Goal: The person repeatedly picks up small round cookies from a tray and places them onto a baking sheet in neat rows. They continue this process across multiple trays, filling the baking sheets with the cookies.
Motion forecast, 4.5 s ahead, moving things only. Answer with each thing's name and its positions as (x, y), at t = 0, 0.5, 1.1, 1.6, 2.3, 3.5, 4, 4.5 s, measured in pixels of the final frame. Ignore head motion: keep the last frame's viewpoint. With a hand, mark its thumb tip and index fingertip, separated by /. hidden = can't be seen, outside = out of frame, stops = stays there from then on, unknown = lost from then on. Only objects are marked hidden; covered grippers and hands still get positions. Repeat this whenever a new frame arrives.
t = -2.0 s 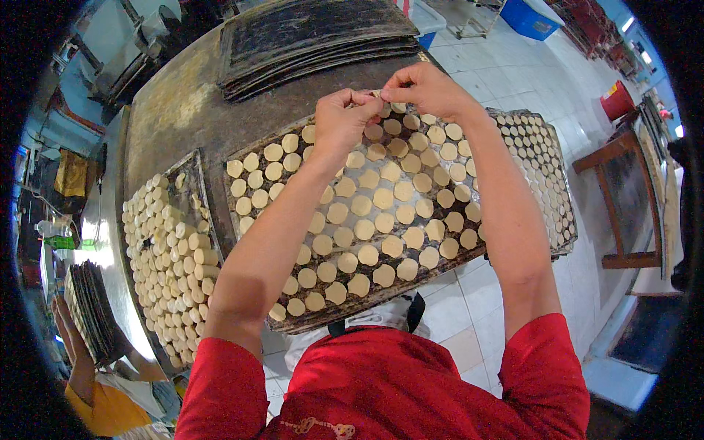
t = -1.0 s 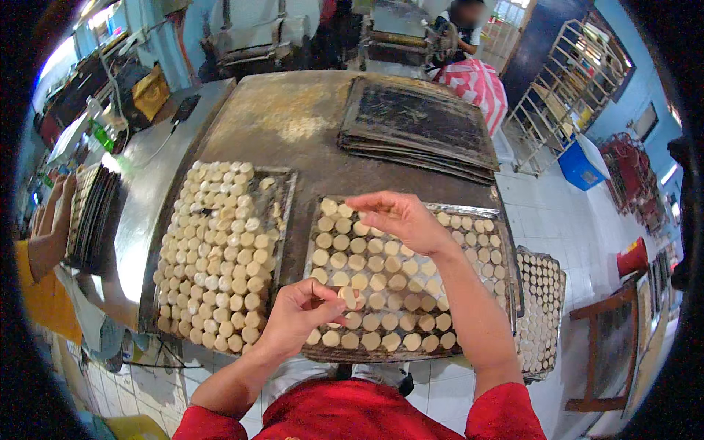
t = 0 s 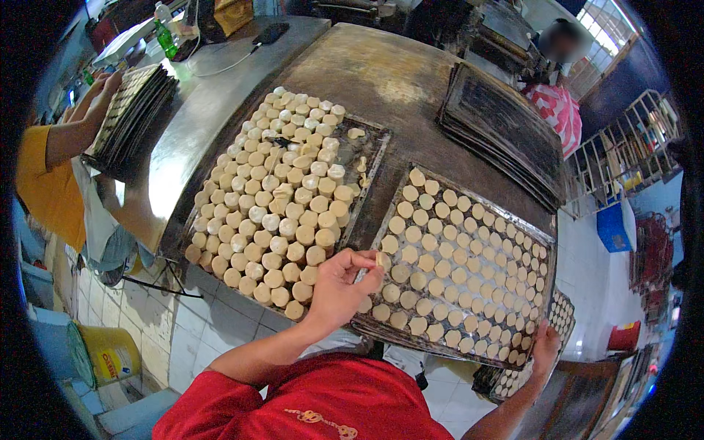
baking sheet filled with rows of dough rounds: (462, 273) (458, 269) (583, 341) (538, 349) stops
round dough cookie: (382, 261) (355, 203) (340, 208) (357, 239) (361, 314) (377, 311) (383, 292) (389, 273)
round dough cookie: hidden hidden hidden hidden (365, 312) (397, 316) (400, 300) (404, 284)
left hand: (380, 273)/(374, 269) (344, 213)/(345, 210) (324, 213)/(332, 206) (342, 243)/(346, 236) (351, 322)/(353, 315) (365, 316)/(370, 300) (360, 309)/(364, 291) (197, 262)/(184, 225)
right hand: (543, 327)/(541, 334) (528, 374)/(520, 356) (555, 403)/(559, 390) (524, 396)/(534, 401) (371, 320)/(377, 313) (412, 322)/(416, 312) (378, 289)/(400, 242) (443, 353)/(467, 316)

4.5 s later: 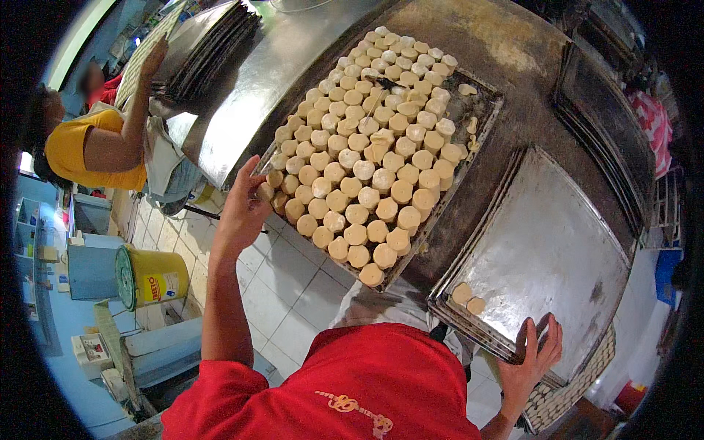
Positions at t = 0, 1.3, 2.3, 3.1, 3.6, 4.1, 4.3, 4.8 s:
stack of dough rounds: (265, 191) (467, 266) (502, 293) (528, 305) (533, 309) (541, 319) (546, 321) (555, 329)
left hand: (267, 201)/(258, 160) (471, 285)/(483, 258) (498, 304)/(514, 285) (521, 315)/(538, 299) (528, 319)/(542, 304) (537, 327)/(550, 315) (541, 328)/(555, 318) (549, 336)/(563, 324)
right hand: (498, 352)/(536, 321) (501, 291)/(508, 288) (518, 311)/(525, 308) (540, 321)/(539, 319) (536, 326)/(543, 323) (544, 336)/(550, 334) (554, 338)/(559, 339) (562, 345)/(566, 346)

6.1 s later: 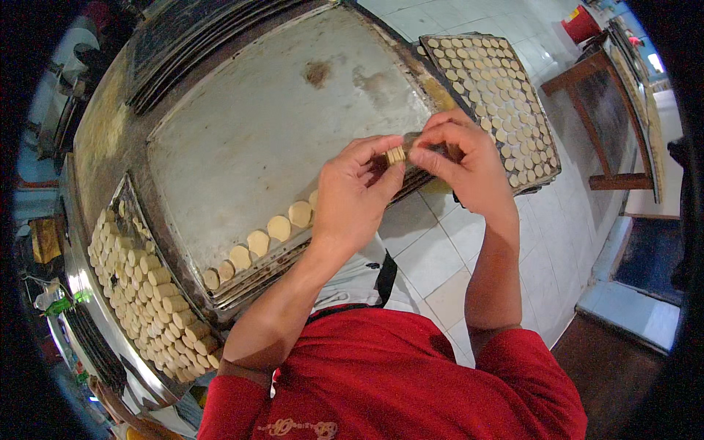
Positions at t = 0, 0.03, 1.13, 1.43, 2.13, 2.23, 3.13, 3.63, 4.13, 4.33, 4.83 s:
stack of dough rounds: (396, 155) (398, 155) (183, 269) (182, 278) (206, 254) (210, 251) (238, 222) (252, 201) hidden hidden hidden
left hand: (399, 169)/(397, 141) (401, 168)/(399, 141) (191, 279)/(183, 277) (190, 285)/(182, 285) (212, 266)/(209, 264) (215, 265)/(214, 263) (239, 240)/(238, 234) (256, 229)/(245, 218) (201, 279)/(180, 266) (213, 281)/(191, 264) (238, 300)/(201, 277)
right hand: (426, 148)/(429, 142) (422, 154)/(425, 148) (192, 271)/(191, 258) (193, 280)/(194, 273) (224, 244)/(225, 236) (221, 253)/(221, 244) (251, 224)/(254, 215) (276, 202)/(279, 194) (345, 126)/(359, 117) (410, 66)/(429, 42) (425, 71)/(434, 54)

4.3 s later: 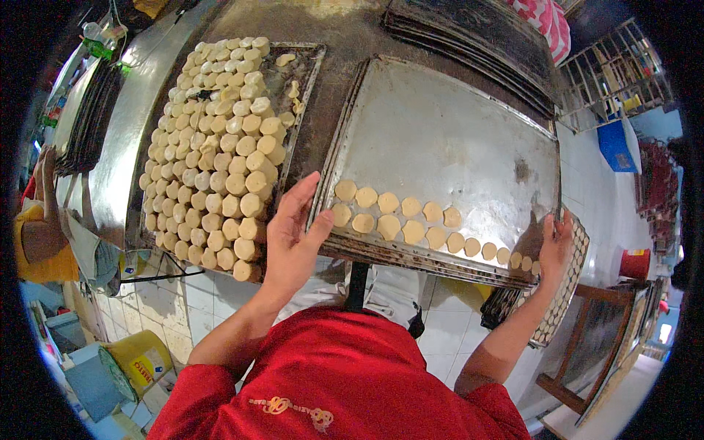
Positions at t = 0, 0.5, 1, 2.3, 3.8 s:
stack of dough rounds: hidden hidden hidden (425, 236) (449, 233)
left hand: (330, 214)/(316, 179) (340, 251)/(324, 200) (141, 208)/(131, 186) (424, 255)/(436, 222) (453, 249)/(460, 225)
right hand: (548, 216)/(565, 211) (547, 224)/(557, 218) (555, 241)/(571, 226) (449, 290)/(470, 262) (477, 246)/(486, 244)

